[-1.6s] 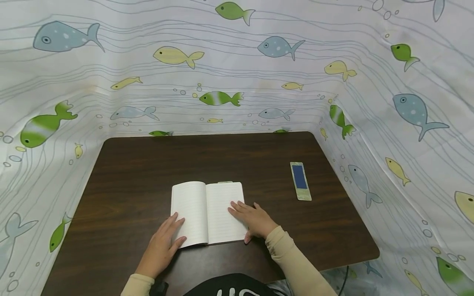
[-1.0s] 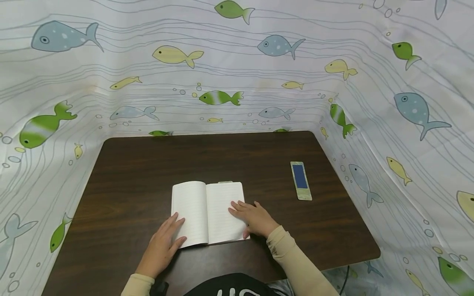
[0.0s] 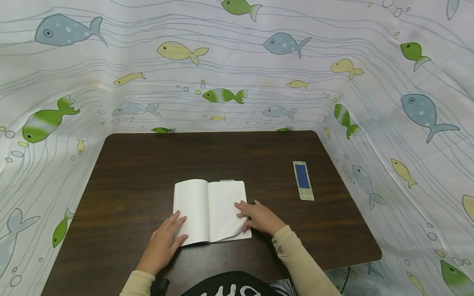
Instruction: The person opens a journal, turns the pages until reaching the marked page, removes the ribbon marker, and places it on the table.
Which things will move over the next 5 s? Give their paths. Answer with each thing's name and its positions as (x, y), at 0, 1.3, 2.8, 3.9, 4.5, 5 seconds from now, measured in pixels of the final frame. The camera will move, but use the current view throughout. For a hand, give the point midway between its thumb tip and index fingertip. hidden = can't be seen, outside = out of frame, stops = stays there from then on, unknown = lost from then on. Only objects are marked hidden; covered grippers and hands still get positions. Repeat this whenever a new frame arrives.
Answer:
right hand: (234, 222) (237, 228) (202, 229) (213, 226) (234, 225) (232, 222)

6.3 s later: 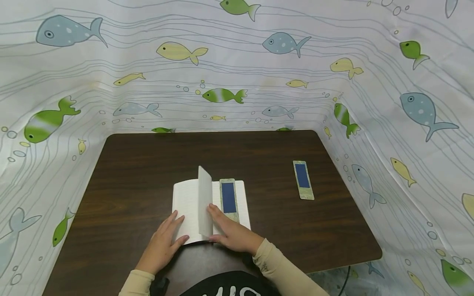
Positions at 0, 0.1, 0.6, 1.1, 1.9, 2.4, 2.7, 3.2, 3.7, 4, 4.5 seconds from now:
blue and pale green bookmark: (229, 201) (229, 201) (229, 201) (228, 203) (231, 202) (225, 200) (236, 196) (280, 180) (280, 182) stops
left hand: (181, 229) (179, 229) (172, 220) (181, 226) stops
right hand: (204, 224) (200, 229) (194, 237) (219, 208) (229, 203) (226, 199) (238, 191) (282, 178) (284, 182) (283, 183) (257, 185)

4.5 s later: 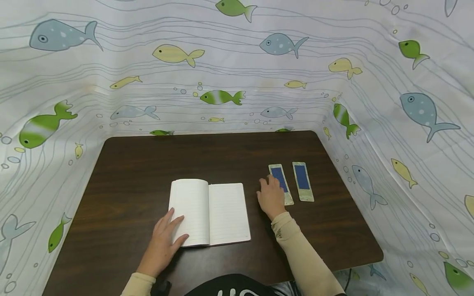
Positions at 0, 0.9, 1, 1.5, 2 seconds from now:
brown-covered journal with lined pages: (210, 214) (221, 212) (225, 213) stops
left hand: (181, 229) (207, 222) (216, 222) (229, 231) (210, 237)
right hand: (256, 187) (228, 202) (228, 198) (231, 196) (237, 203)

